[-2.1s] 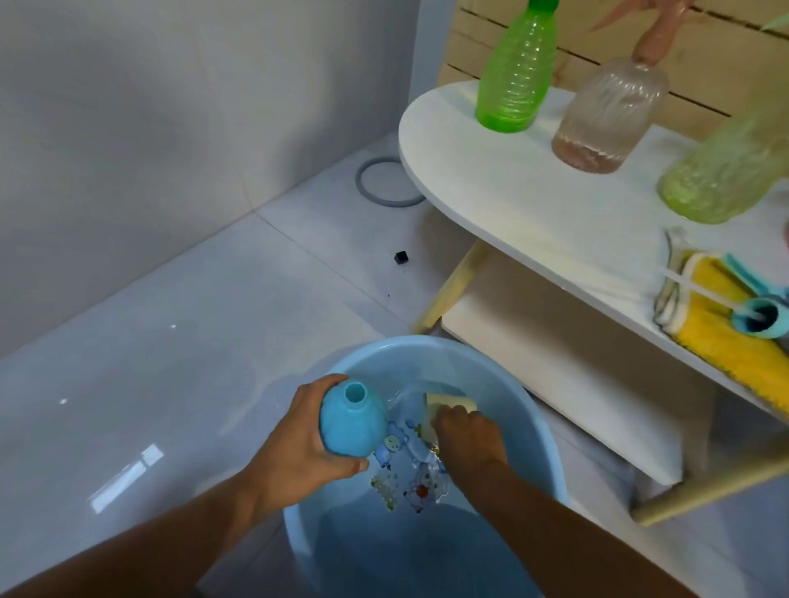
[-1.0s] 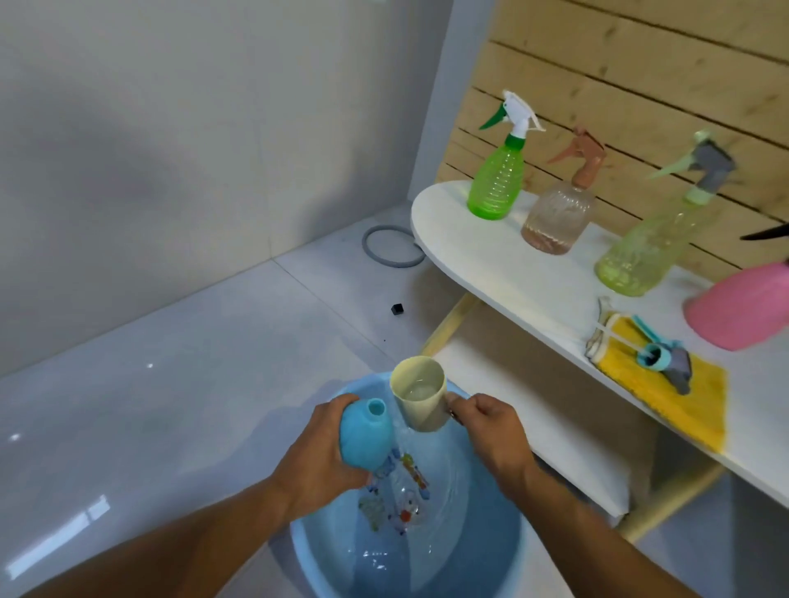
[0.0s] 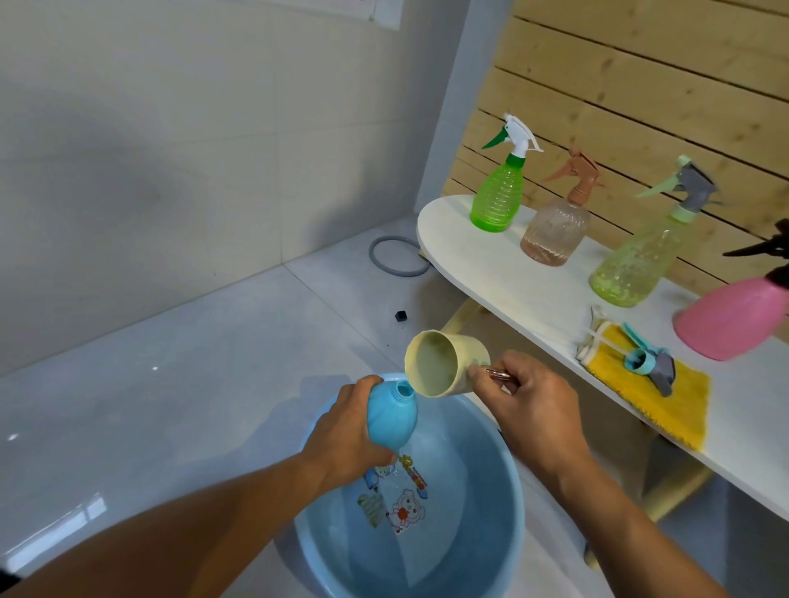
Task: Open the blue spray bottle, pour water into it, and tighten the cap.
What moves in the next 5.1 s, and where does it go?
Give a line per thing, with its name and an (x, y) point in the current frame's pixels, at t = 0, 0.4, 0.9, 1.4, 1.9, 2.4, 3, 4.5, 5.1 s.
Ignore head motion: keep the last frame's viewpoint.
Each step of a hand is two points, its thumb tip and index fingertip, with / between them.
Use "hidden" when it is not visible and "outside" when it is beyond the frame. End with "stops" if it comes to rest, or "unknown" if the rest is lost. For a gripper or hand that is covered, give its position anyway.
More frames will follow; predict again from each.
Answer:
blue spray bottle body: (392, 414) (395, 413) (395, 413) (398, 410) (401, 408) (393, 416) (369, 440) (405, 436) (405, 435)
cream cup with gold handle: (446, 364) (449, 360) (451, 352) (452, 349) (449, 344) (457, 383) (426, 437) (453, 383) (453, 377)
left hand: (395, 459)/(384, 381) (398, 459)/(387, 381) (400, 457)/(388, 380) (402, 456)/(390, 380) (410, 453)/(396, 378) (396, 462)/(390, 390) (375, 481)/(366, 408) (406, 481)/(400, 405) (407, 480)/(399, 405)
right hand: (475, 367)/(499, 393) (476, 367)/(499, 390) (476, 362)/(498, 382) (472, 365)/(489, 381) (470, 367)/(486, 378) (481, 389)/(497, 418) (423, 447)/(420, 443) (478, 394)/(494, 411) (473, 396)/(486, 399)

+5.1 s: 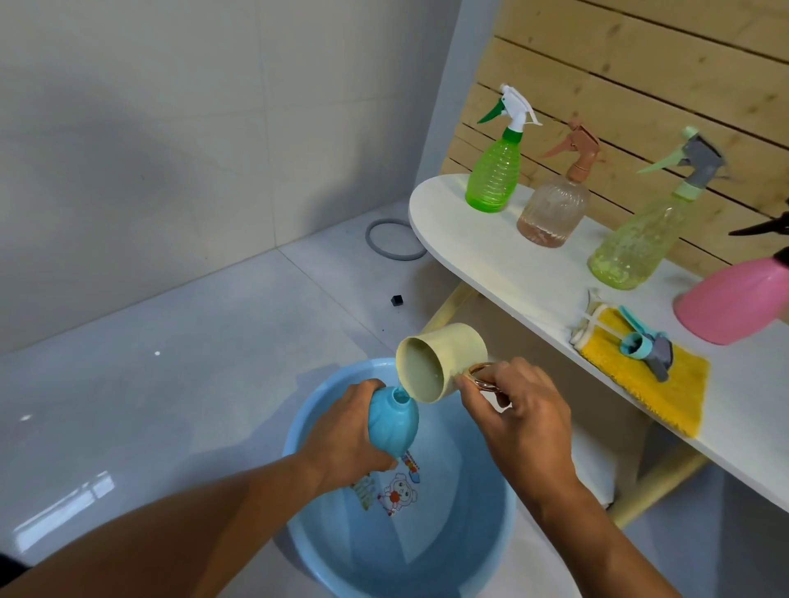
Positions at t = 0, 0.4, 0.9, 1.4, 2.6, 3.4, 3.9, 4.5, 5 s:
blue spray bottle body: (393, 420) (395, 420) (394, 417) (374, 421) (355, 398) (394, 422) (396, 420) stops
cream cup with gold handle: (440, 361) (441, 356) (436, 349) (446, 418) (368, 466) (447, 375) (445, 368) (449, 358) (440, 347)
left hand: (395, 465)/(388, 390) (399, 467)/(390, 391) (402, 464)/(390, 389) (380, 460)/(369, 393) (377, 435)/(352, 368) (395, 466)/(387, 394) (402, 466)/(392, 391) stops
right hand: (460, 381)/(473, 384) (460, 379)/(474, 386) (457, 387)/(478, 402) (468, 421)/(468, 442) (393, 458)/(387, 471) (480, 383)/(500, 413) (467, 378)/(479, 391) (466, 378)/(480, 384) (458, 380)/(483, 400)

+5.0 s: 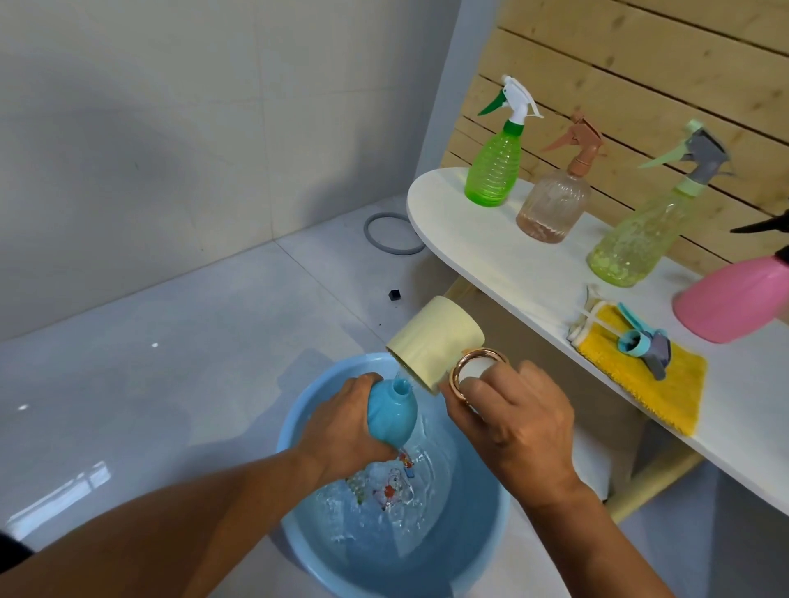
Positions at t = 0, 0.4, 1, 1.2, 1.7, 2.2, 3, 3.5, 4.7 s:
blue spray bottle body: (392, 411) (383, 410) (352, 397) (349, 388) (349, 382) (368, 390) (384, 399) (396, 399) (398, 395)
cream cup with gold handle: (435, 342) (440, 369) (414, 414) (384, 407) (340, 464) (428, 403) (456, 356) (459, 355) (456, 331)
left hand: (401, 458)/(388, 385) (388, 449)/(375, 381) (364, 430)/(345, 369) (363, 421)/(345, 359) (366, 419)/(348, 355) (384, 433)/(361, 364) (393, 445)/(371, 371) (403, 446)/(383, 368) (408, 439)/(383, 364)
right hand: (453, 375)/(478, 396) (457, 379)/(470, 398) (412, 430)/(408, 429) (383, 430)/(381, 432) (366, 458)/(354, 469) (459, 408)/(459, 433) (497, 359)/(521, 388) (492, 357)/(512, 379) (478, 349)/(495, 354)

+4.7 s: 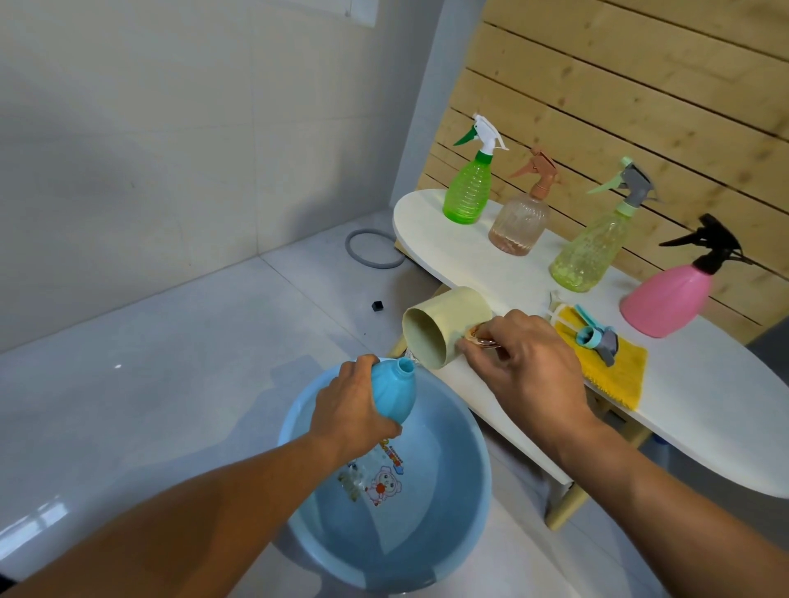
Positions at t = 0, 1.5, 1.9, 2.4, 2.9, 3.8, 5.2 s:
blue spray bottle body: (393, 390) (354, 372) (349, 371) (346, 391) (377, 403) (386, 392) (358, 388)
cream cup with gold handle: (446, 327) (400, 413) (345, 435) (394, 404) (426, 354) (433, 333) (413, 404)
left hand: (403, 428)/(379, 363) (365, 403)/(352, 350) (360, 402)/(346, 348) (357, 424)/(337, 364) (384, 433)/(363, 376) (398, 425)/(374, 364) (369, 419)/(350, 364)
right hand: (465, 341)/(478, 345) (394, 429)/(392, 430) (341, 446)/(344, 456) (419, 407)/(427, 427) (458, 354)/(479, 378) (452, 342)/(459, 346) (430, 406)/(433, 425)

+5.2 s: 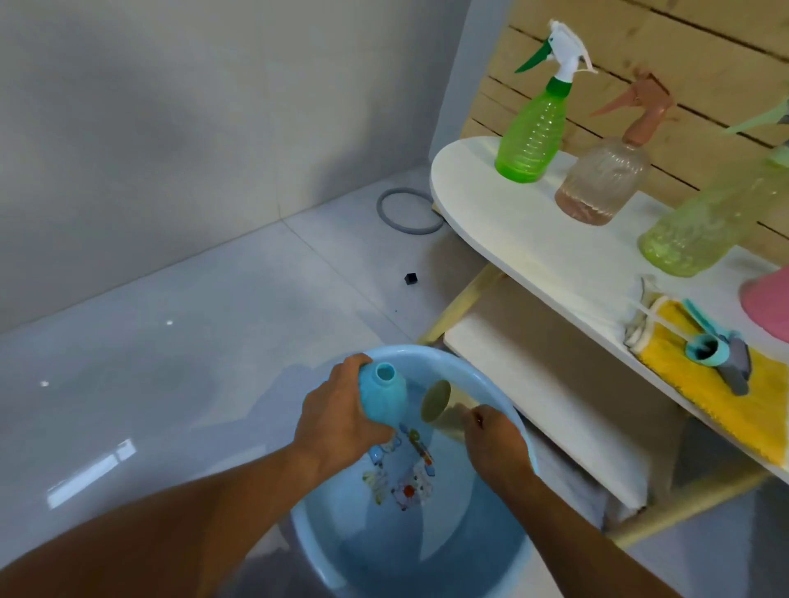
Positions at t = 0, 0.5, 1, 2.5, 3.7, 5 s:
blue spray bottle body: (382, 393) (385, 375) (373, 378) (402, 397) (404, 400) (378, 376)
cream cup with gold handle: (449, 408) (419, 405) (362, 455) (462, 351) (457, 338) (374, 436)
left hand: (394, 432)/(373, 362) (393, 413)/(380, 346) (387, 418)/(369, 351) (416, 438)/(390, 365) (421, 443)/(394, 370) (391, 414)/(374, 349)
right hand: (469, 411)/(473, 436) (409, 433)/(408, 437) (379, 448)/(371, 461) (495, 364)/(501, 376) (479, 374)/(489, 379) (379, 452)/(379, 461)

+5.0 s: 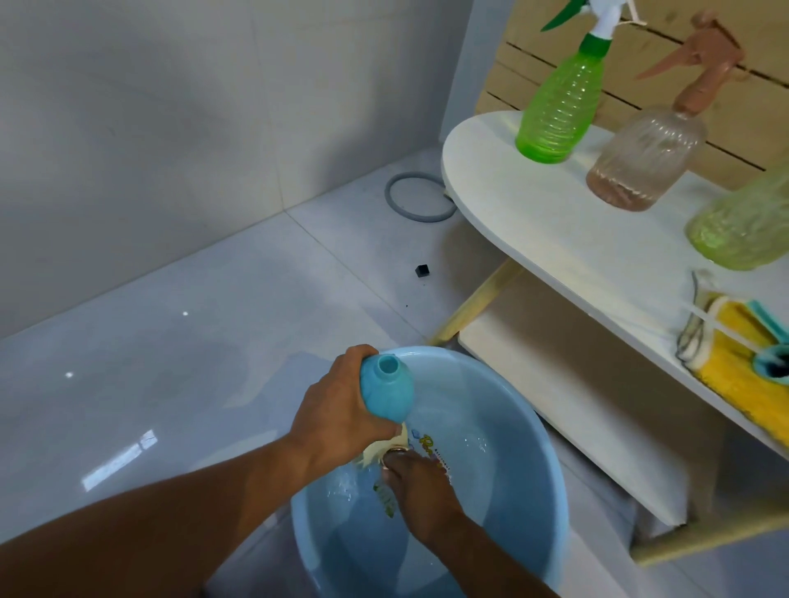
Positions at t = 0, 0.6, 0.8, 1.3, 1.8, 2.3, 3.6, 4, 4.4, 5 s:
blue spray bottle body: (386, 387) (380, 406) (393, 422) (430, 418) (426, 416) (427, 414) (394, 408) (399, 398) (369, 395) (383, 430)
cream cup with gold handle: (383, 446) (448, 414) (480, 394) (506, 366) (508, 363) (509, 351) (467, 432) (436, 415) (371, 459) (470, 430)
left hand: (400, 430)/(381, 357) (398, 450)/(371, 374) (409, 469)/(383, 385) (448, 469)/(418, 380) (445, 468)/(414, 377) (447, 467)/(415, 375) (411, 454)/(387, 374) (410, 444)/(393, 365) (387, 441)/(366, 365) (399, 480)/(371, 389)
right hand: (390, 465)/(390, 474) (484, 432)/(475, 451) (524, 408)/(520, 437) (570, 394)/(571, 411) (565, 400)/(556, 390) (564, 400)/(559, 384) (481, 438)/(479, 450) (434, 449)/(424, 440) (379, 460)/(376, 462) (505, 436)/(521, 471)

